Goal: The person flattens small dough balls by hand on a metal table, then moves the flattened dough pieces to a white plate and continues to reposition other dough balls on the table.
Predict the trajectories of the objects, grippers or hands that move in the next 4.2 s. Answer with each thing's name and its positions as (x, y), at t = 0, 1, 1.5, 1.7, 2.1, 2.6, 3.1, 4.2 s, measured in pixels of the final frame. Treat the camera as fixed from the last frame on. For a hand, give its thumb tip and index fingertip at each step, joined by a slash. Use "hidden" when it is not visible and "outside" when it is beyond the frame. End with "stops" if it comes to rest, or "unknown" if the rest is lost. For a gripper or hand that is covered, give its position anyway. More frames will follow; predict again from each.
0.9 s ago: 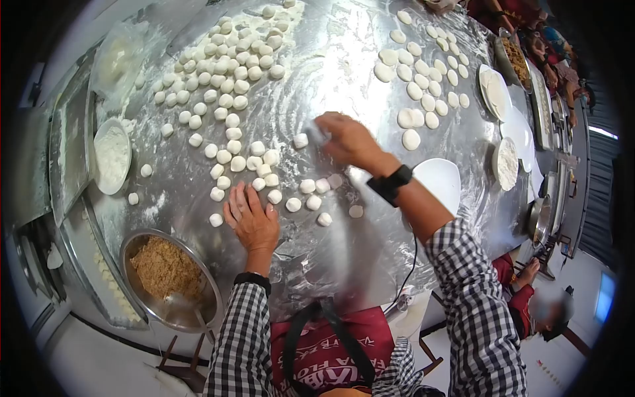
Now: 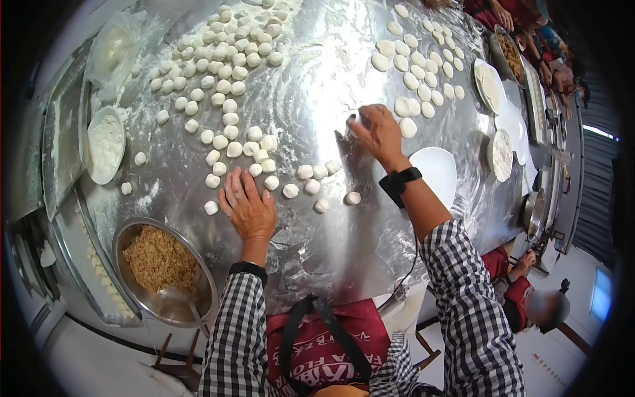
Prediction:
small white dough ball: (354, 123) (351, 130) (366, 64) stops
small white dough ball: (332, 167) (332, 167) (332, 167) (341, 158) (357, 141) (360, 146) hidden (380, 79)
small white dough ball: (352, 198) (352, 198) (352, 198) (352, 198) (352, 198) (352, 198) (352, 198) (359, 154)
right hand: (356, 120)/(359, 113) (342, 93)/(345, 81) (354, 141)/(355, 127) (334, 170)/(328, 160) (355, 146)/(356, 136) (350, 117)/(355, 108) (333, 120)/(342, 93) (360, 158)/(358, 149)

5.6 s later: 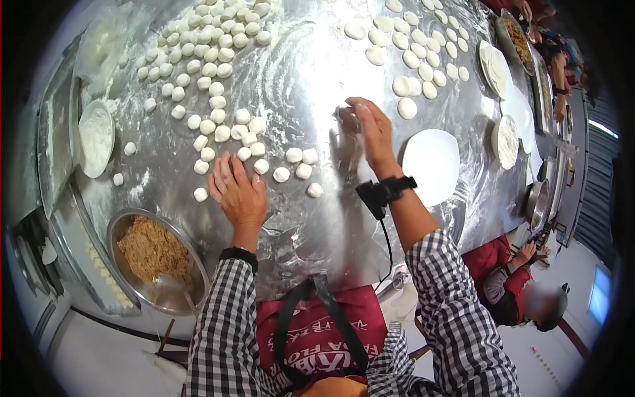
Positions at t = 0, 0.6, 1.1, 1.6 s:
small white dough ball: (350, 123) (372, 134) (371, 152) hidden
right hand: (360, 105)/(346, 104) (383, 116)/(378, 111) (384, 113)/(386, 107) (343, 122)/(354, 99)

